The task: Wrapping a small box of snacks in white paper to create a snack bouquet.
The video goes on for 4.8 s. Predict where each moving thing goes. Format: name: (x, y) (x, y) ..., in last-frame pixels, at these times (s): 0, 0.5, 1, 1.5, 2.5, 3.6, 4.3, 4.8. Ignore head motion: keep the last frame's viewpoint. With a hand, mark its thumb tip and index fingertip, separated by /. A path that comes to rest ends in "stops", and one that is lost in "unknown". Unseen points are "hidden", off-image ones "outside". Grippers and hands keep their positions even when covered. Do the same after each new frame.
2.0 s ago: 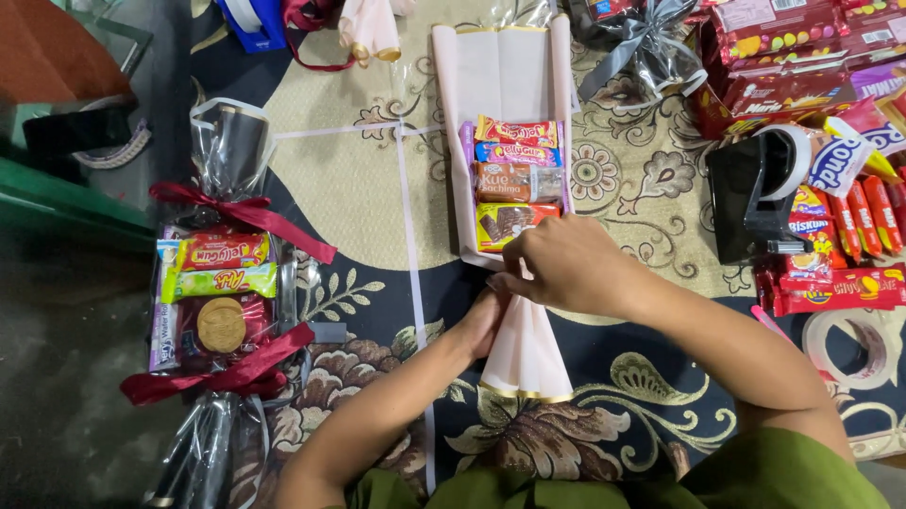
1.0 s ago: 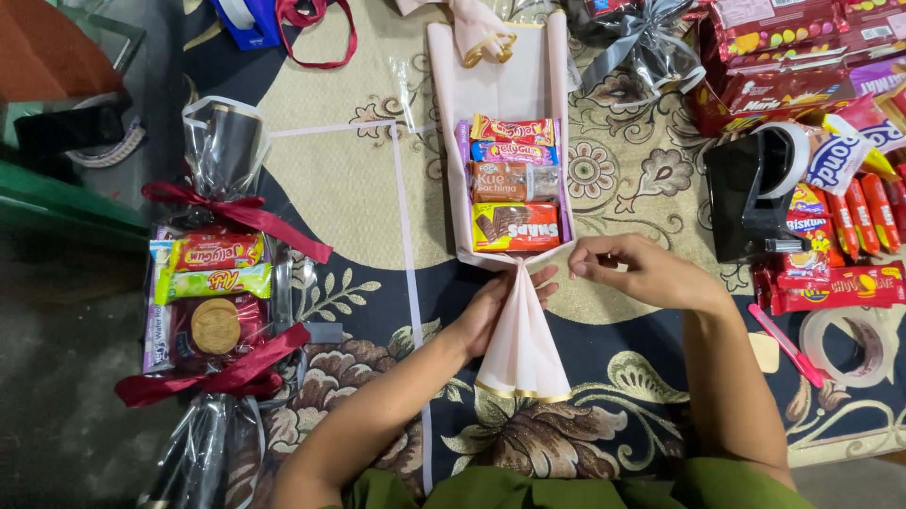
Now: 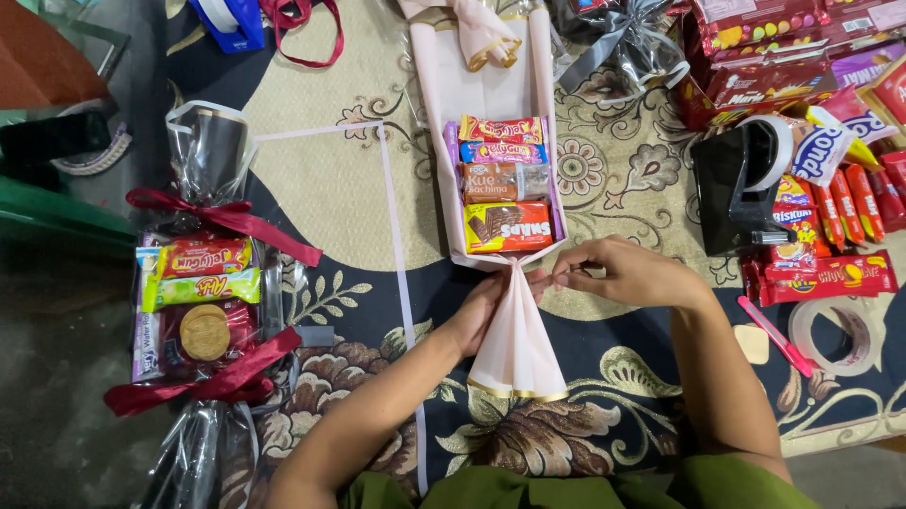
left hand: (509, 276)/(531, 273) (510, 273)/(536, 268) (512, 271)/(535, 266) (513, 266)/(537, 271) (507, 264)/(536, 265) (509, 270)/(522, 271) (494, 268)/(510, 271) (507, 263)/(505, 274)
right hand: (554, 276)/(553, 291) (544, 276)/(533, 295) (542, 274)/(533, 289) (542, 271)/(535, 288) (606, 239)/(619, 257) (506, 271)/(521, 256) (513, 262)/(519, 248) (530, 261)/(529, 272)

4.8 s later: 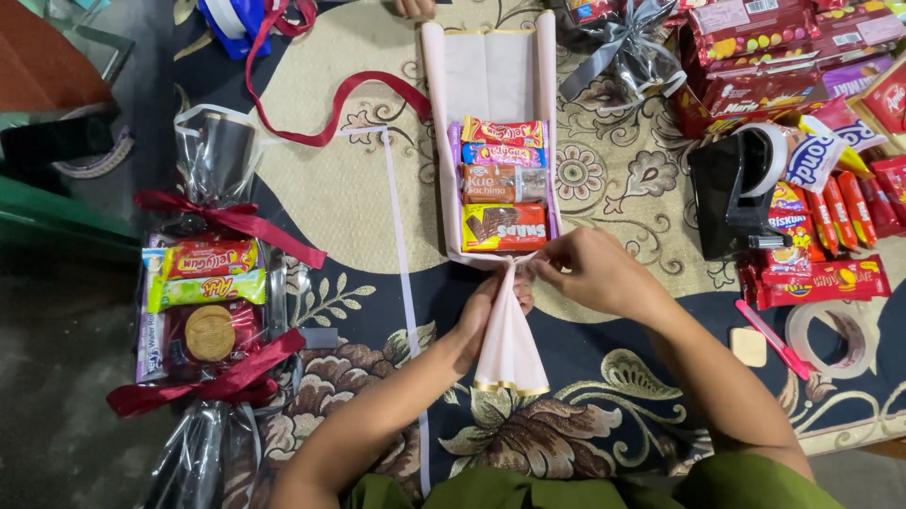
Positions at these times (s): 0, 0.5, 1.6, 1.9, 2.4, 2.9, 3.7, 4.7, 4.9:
left hand: (511, 266)/(509, 277) (508, 271)/(509, 277) (511, 272)/(514, 276) (511, 274)/(513, 277) (520, 273)/(530, 277) (526, 284)/(526, 293) (510, 296)/(512, 295) (503, 294)/(508, 287) (505, 292)/(509, 285)
right hand: (534, 263)/(533, 274) (514, 278)/(522, 282) (514, 281)/(520, 271) (509, 279)/(517, 269) (514, 279)/(527, 277) (539, 289)/(517, 290) (529, 288)/(515, 280) stops

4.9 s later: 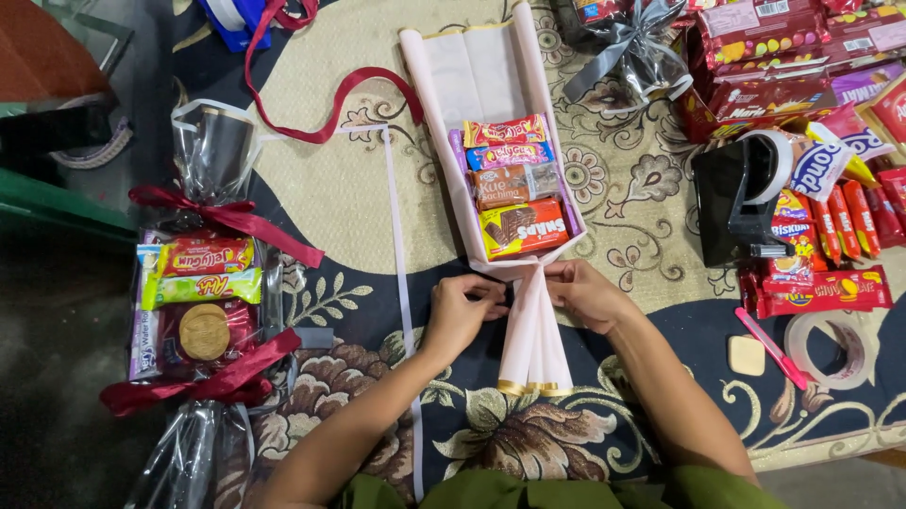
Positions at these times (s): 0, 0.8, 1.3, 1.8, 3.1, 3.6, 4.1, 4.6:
snack box wrapped in pale pink-white paper: (515, 189) (511, 188) (513, 194) (512, 192) (550, 224) (528, 194) (438, 200) (483, 188)
left hand: (501, 295)/(506, 288) (509, 286)/(509, 289) (503, 309)/(508, 304) (459, 234)/(444, 211) (455, 235)/(451, 204) (479, 268)/(480, 213) (332, 201)/(396, 173) (437, 207)/(433, 179)
right hand: (530, 294)/(518, 281) (516, 291)/(506, 277) (525, 299)/(513, 284) (594, 216)/(576, 206) (605, 236)/(576, 220) (538, 271)/(550, 240) (591, 201)/(555, 204) (545, 281)/(549, 220)

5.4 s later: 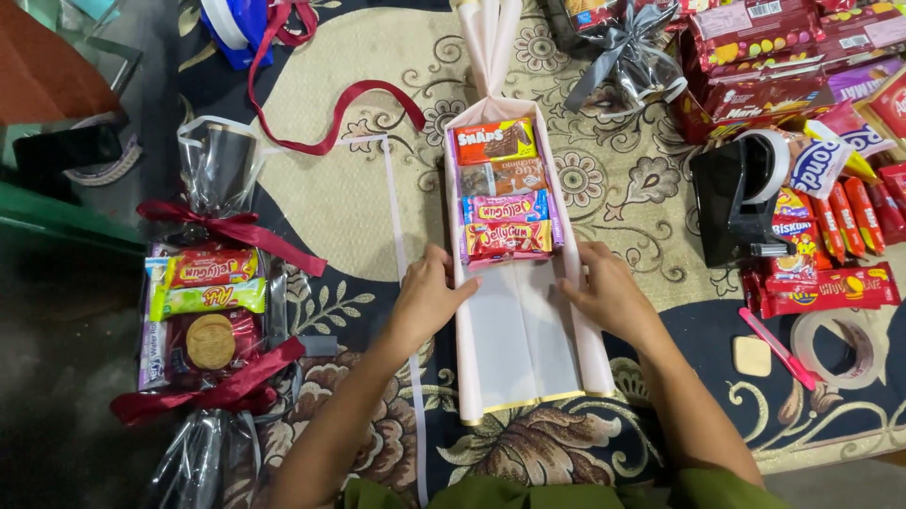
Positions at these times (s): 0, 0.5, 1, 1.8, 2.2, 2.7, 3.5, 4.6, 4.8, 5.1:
left hand: (479, 283)/(449, 268) (441, 233)/(463, 240) (458, 257)/(474, 263) (472, 275)/(482, 272) (488, 278)/(492, 269) (499, 286)/(506, 278) (504, 276)/(514, 281) (513, 292)/(524, 289) (515, 281)/(534, 285) (518, 292)/(534, 291)
right hand: (560, 285)/(565, 255) (577, 240)/(557, 238) (543, 249)/(526, 256) (528, 277)/(515, 285) (522, 280)/(502, 283) (519, 292)/(500, 314) (549, 305)/(562, 307) (505, 275)/(518, 268) (505, 278)/(518, 268) (507, 287)/(521, 284)

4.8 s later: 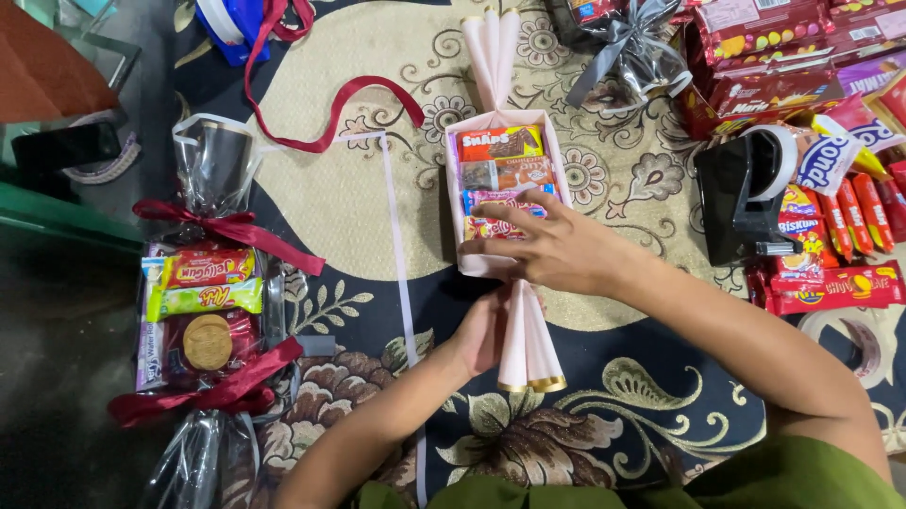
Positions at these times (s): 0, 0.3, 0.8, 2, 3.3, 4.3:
right hand: (505, 279)/(519, 268) (507, 288)/(521, 285) (633, 265)/(608, 241) (798, 323)/(807, 308) (504, 296)/(512, 286) (525, 271)/(518, 262)

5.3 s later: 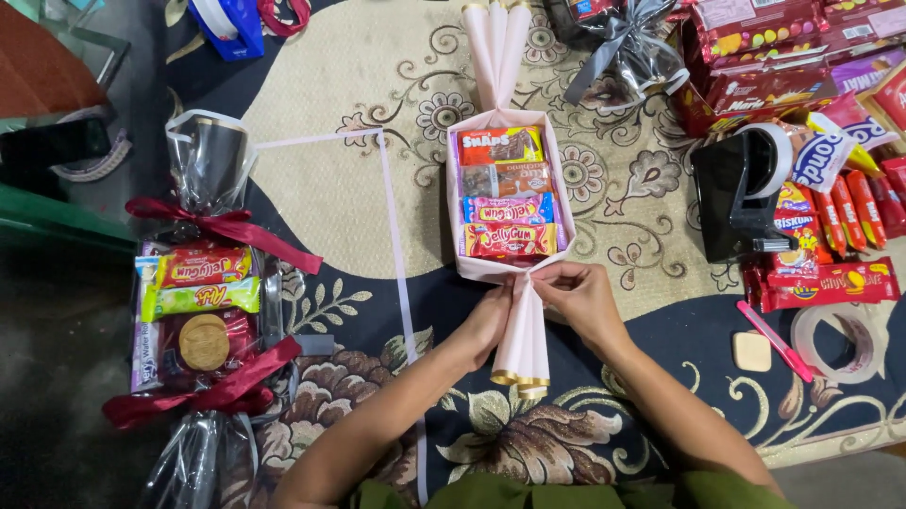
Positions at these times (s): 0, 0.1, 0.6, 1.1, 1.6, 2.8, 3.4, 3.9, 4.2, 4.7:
left hand: (519, 270)/(543, 292) (515, 271)/(541, 292) (519, 273)/(545, 298) (516, 282)/(527, 293) (520, 280)/(524, 292) (520, 295)/(521, 295) (515, 294)/(508, 293) (516, 304)/(512, 285) (519, 310)/(501, 282) (517, 305)/(523, 285)
right hand: (525, 285)/(527, 275) (523, 283)/(526, 274) (533, 292)/(530, 285) (524, 296)/(524, 286) (514, 299)/(527, 292) (523, 293)/(515, 300) (520, 296)/(513, 303) (524, 297)/(530, 288) stops

